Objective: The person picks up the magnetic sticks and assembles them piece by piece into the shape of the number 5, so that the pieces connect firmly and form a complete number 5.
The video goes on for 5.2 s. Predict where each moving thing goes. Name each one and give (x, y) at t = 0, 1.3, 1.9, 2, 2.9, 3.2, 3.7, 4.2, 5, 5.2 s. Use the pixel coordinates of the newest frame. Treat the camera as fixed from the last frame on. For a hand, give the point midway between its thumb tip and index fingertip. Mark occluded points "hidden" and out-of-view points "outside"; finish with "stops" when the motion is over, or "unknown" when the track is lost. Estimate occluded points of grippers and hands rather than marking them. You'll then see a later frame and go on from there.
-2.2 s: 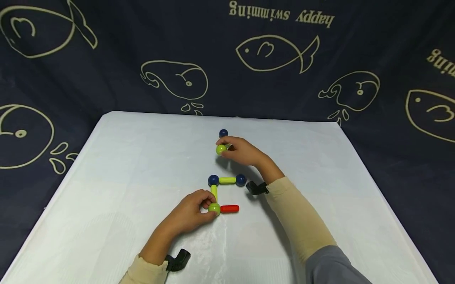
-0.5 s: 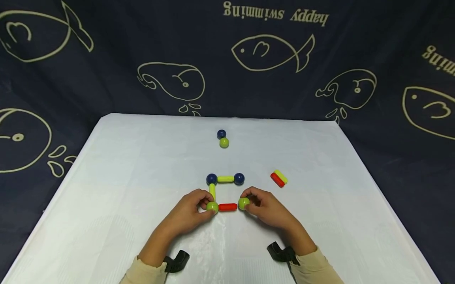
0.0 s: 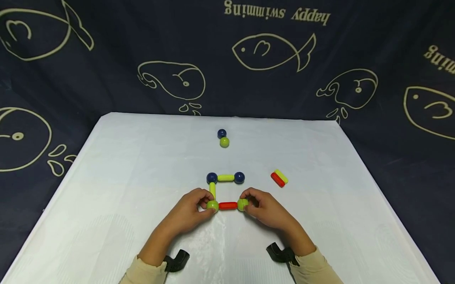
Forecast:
red magnetic stick: (278, 180) (276, 179) (274, 185) (273, 186) (262, 195) (255, 203) (248, 216) (244, 214) stops
right hand: (243, 206) (275, 183) (275, 185) (273, 187) (262, 198) (256, 202) (249, 213) stops

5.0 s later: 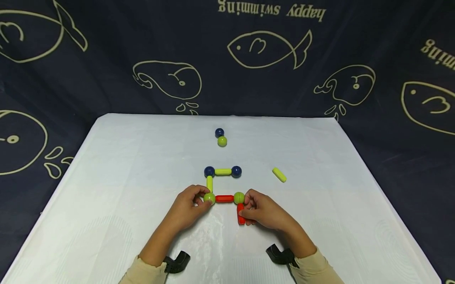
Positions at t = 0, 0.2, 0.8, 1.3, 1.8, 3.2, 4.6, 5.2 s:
left hand: (210, 200) (209, 200) (210, 200) (210, 200) (210, 200) (198, 189) (220, 143) (223, 143)
right hand: (244, 212) (243, 212) (245, 197) (240, 201) stops

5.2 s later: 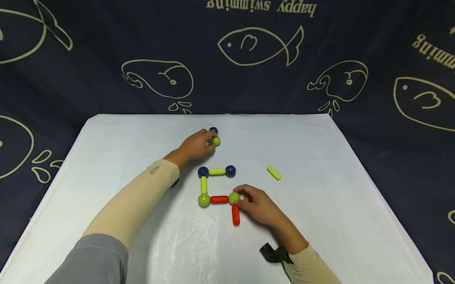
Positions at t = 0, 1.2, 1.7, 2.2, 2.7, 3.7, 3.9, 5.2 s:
green magnetic ball: (216, 141) (206, 146) (208, 160) (214, 178) (218, 204) (233, 231) (239, 232) (236, 232)
left hand: (216, 142) (208, 146) (211, 162) (216, 178) (221, 206) (235, 237) (236, 238) (205, 197)

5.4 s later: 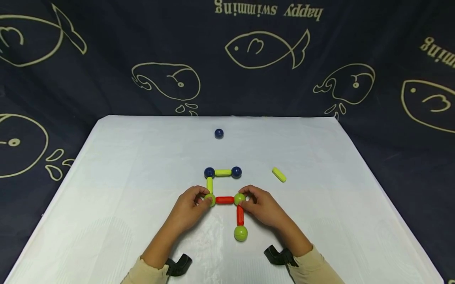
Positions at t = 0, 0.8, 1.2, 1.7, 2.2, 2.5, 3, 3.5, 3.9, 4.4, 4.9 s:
yellow-green magnetic stick: (279, 174) (279, 174) (279, 174) (278, 174) (278, 177) (277, 181) (273, 183) (252, 194) (235, 213) (223, 230) (223, 232)
right hand: (240, 200) (262, 183) (285, 173) (281, 176) (279, 179) (279, 182) (275, 184) (253, 197) (234, 217) (223, 232) (222, 235)

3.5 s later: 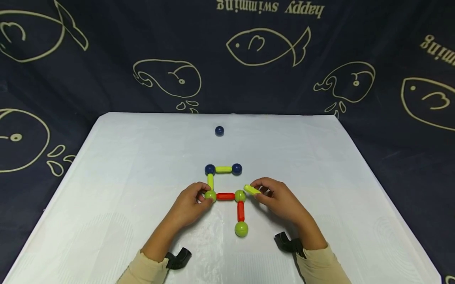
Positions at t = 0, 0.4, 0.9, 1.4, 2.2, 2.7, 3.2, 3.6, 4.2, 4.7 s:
green magnetic ball: (240, 196) (240, 196) (240, 196) (240, 196) (240, 196) (240, 196) (240, 196) (240, 196) (238, 191) (237, 185)
red magnetic stick: (241, 211) (241, 211) (241, 211) (241, 211) (241, 211) (241, 211) (241, 211) (241, 211) (236, 207) (236, 199)
green magnetic ball: (242, 229) (242, 229) hidden hidden hidden hidden hidden hidden (237, 224) (236, 215)
yellow-green magnetic stick: (252, 191) (236, 209) (224, 226) (224, 228) (225, 226) (225, 225) (224, 226) (224, 226) (221, 223) (221, 215)
multicolored magnetic stick-and-ball assembly: (210, 182) (210, 182) (211, 182) (211, 182) (210, 182) (211, 182) (210, 181) (210, 181) (209, 178) (209, 173)
left hand: (211, 197) (211, 197) (211, 196) (211, 197) (211, 196) (211, 196) (210, 195) (211, 195) (210, 191) (209, 185)
right hand: (253, 194) (235, 213) (223, 228) (223, 230) (224, 229) (224, 228) (225, 229) (226, 229) (237, 217) (236, 216)

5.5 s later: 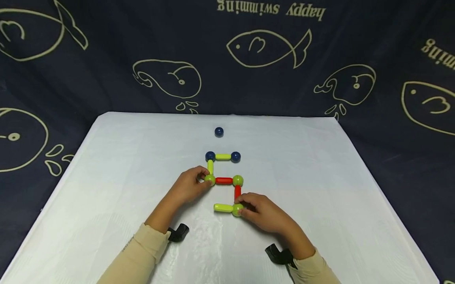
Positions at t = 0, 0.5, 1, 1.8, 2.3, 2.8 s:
dark blue magnetic ball: (219, 132) (219, 132) (219, 131) (217, 134) (202, 151) (202, 192)
left hand: (210, 179) (214, 145) (220, 129) (219, 133) (205, 150) (203, 194)

